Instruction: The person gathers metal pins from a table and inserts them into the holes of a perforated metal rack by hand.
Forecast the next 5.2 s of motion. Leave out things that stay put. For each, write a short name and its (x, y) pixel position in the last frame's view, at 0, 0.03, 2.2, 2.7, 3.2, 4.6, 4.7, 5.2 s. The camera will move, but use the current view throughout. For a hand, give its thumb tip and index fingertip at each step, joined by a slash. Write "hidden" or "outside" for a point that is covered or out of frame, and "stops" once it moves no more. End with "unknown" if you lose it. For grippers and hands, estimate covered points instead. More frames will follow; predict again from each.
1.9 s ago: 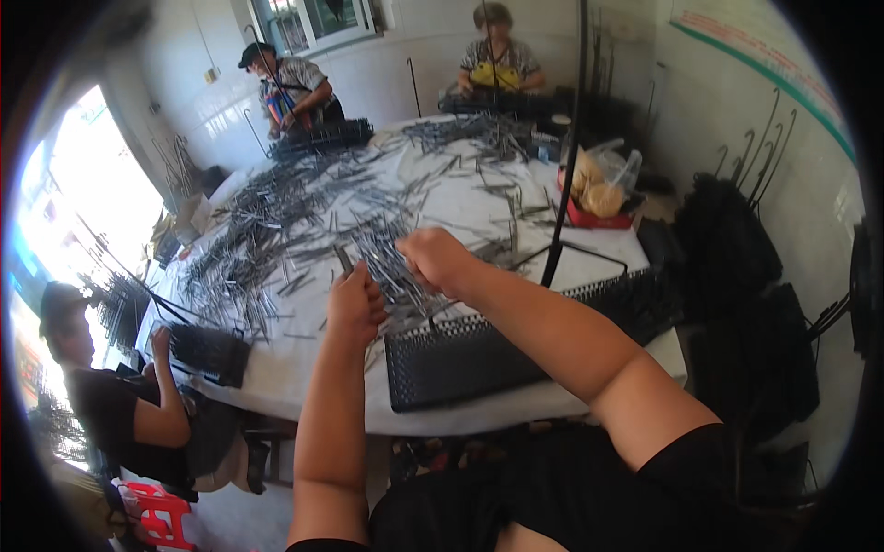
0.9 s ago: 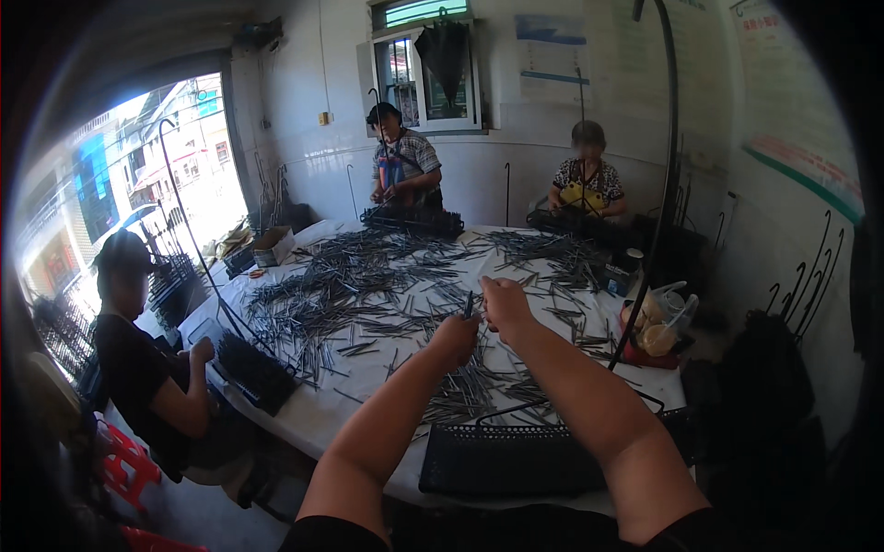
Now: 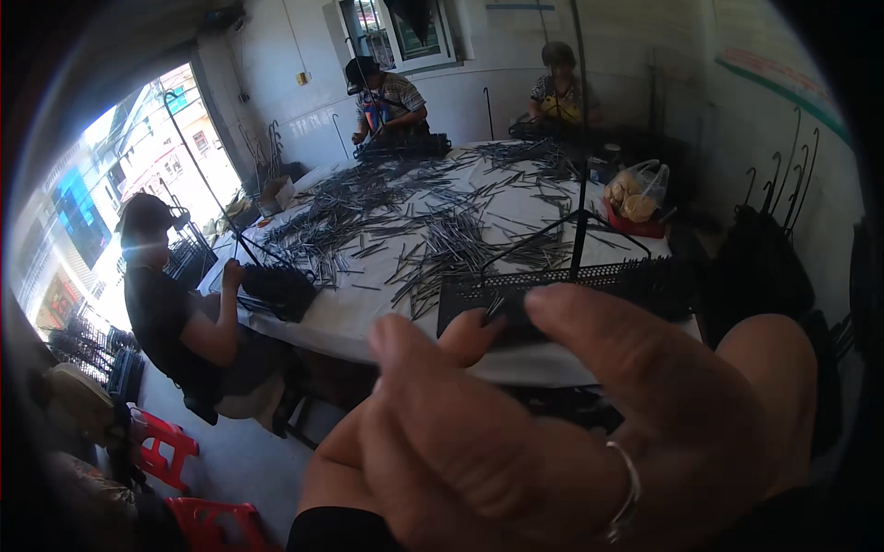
small bunch of metal pins: (493, 312) (495, 318) (444, 343) (456, 344) (440, 358) (459, 350) (462, 353) (465, 359)
left hand: (503, 323)/(489, 333) (505, 324)/(490, 335) (464, 341)/(460, 346) (476, 341)/(471, 346) (449, 349)/(457, 368) (479, 351)/(474, 347) (482, 354)/(477, 350) (486, 360)/(481, 359)
right hand: (473, 404)/(459, 387) (466, 432)/(450, 419) (824, 282)/(831, 281) (809, 278)/(812, 299) (519, 309)/(473, 366) (765, 290)/(762, 308) (762, 301)/(759, 325) (752, 346)/(736, 385)

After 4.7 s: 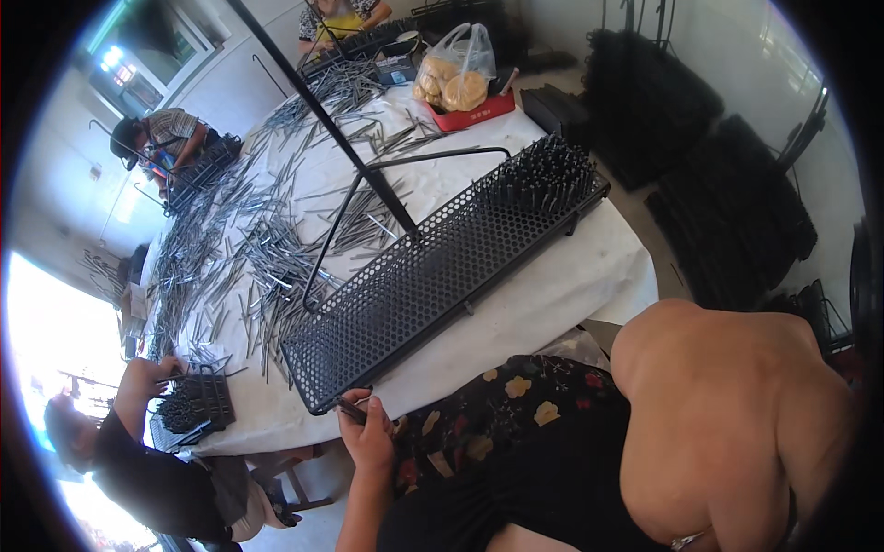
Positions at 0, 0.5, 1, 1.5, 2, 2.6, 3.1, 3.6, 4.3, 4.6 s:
left hand: (372, 397)/(365, 394) (382, 397)/(377, 396) (374, 401)/(366, 395) (384, 394)/(381, 396) (379, 386)/(373, 380) (315, 550)/(238, 551) unknown

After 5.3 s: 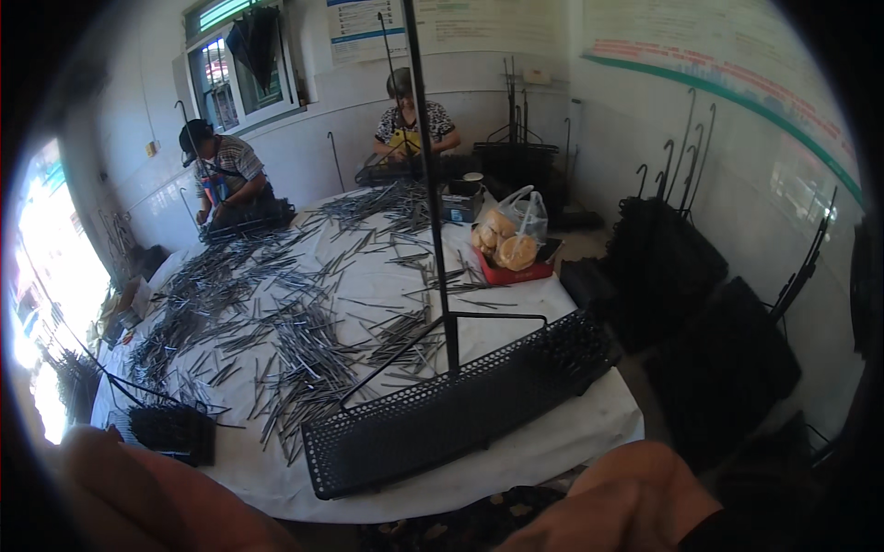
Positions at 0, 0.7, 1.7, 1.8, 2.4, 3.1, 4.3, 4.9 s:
small bunch of metal pins: hidden hidden hidden hidden hidden (442, 444) (455, 463) (460, 463)
right hand: (656, 514)/(612, 543) outside (758, 308)/(796, 228) (762, 294)/(799, 214) (679, 348)/(737, 290) (527, 438)/(551, 387) (529, 342)/(530, 335) (514, 347)/(514, 341)

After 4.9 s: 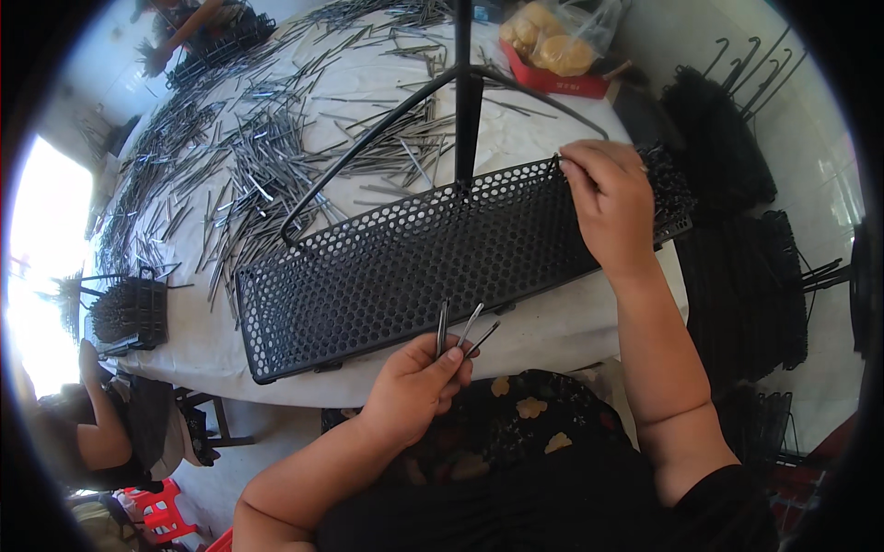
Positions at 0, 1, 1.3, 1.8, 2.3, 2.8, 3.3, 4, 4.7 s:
small bunch of metal pins: (457, 338) (475, 348) (479, 341) (566, 225) (603, 189) (600, 190) (598, 192) (600, 194) (590, 188)
left hand: (457, 348)/(472, 351) (476, 363)/(490, 356) (478, 362)/(496, 356) (486, 390)/(491, 362) (480, 393)/(485, 365) unknown
right hand: (566, 166)/(566, 156) (582, 170)/(580, 152) (507, 322)/(500, 274) (598, 216)/(602, 194) (622, 190)/(629, 179) (625, 192)/(629, 180) (619, 197)/(619, 181) (620, 202)/(620, 188) (608, 192)/(610, 180)

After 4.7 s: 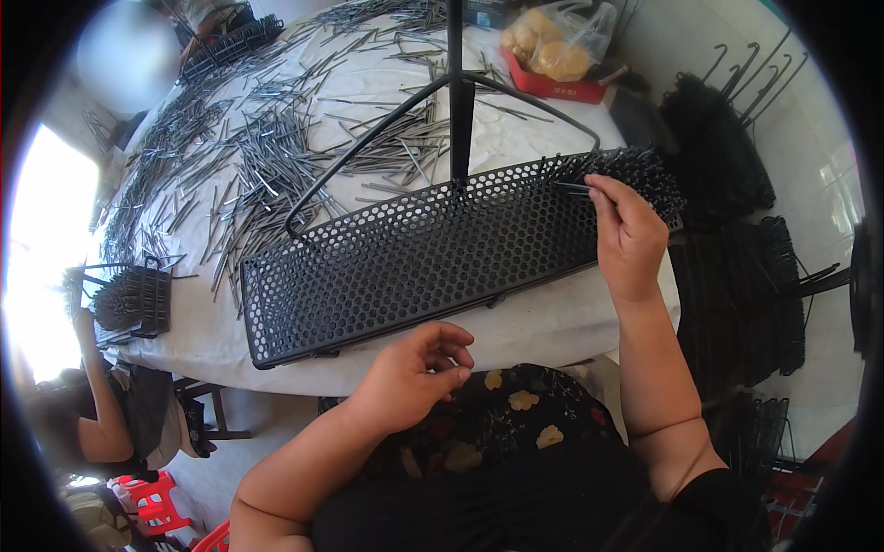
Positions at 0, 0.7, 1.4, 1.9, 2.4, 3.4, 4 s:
left hand: (463, 374)/(470, 343) (366, 359)/(343, 292) unknown
right hand: (598, 192)/(599, 180) (572, 155)/(568, 147) (591, 163)/(594, 156) (598, 171)/(607, 163) (590, 167)/(601, 163) (574, 158)/(576, 157) (588, 172)/(591, 166)

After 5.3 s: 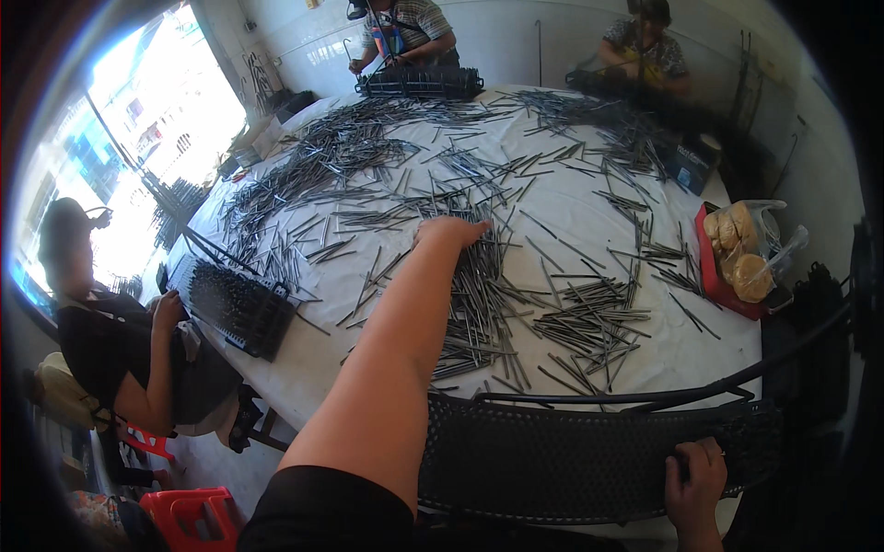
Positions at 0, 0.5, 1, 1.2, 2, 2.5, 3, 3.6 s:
large handful of metal pins: (466, 237) (467, 238) (515, 286) (520, 278) (497, 271) (400, 214) (301, 274) (392, 248)
left hand: (485, 230)/(443, 226) (468, 246)/(453, 222) (487, 303)/(492, 278) (498, 293)/(494, 278) (475, 274)/(504, 218) (419, 227)/(408, 227) (323, 279)/(310, 282) (414, 255)/(399, 259)
right hand: (674, 463)/(683, 453) (679, 466)/(685, 454) (677, 463)/(684, 455) (677, 463)/(683, 458) (683, 465)/(694, 441) (687, 463)/(691, 456) (692, 456)/(693, 452) (688, 454)/(690, 448)

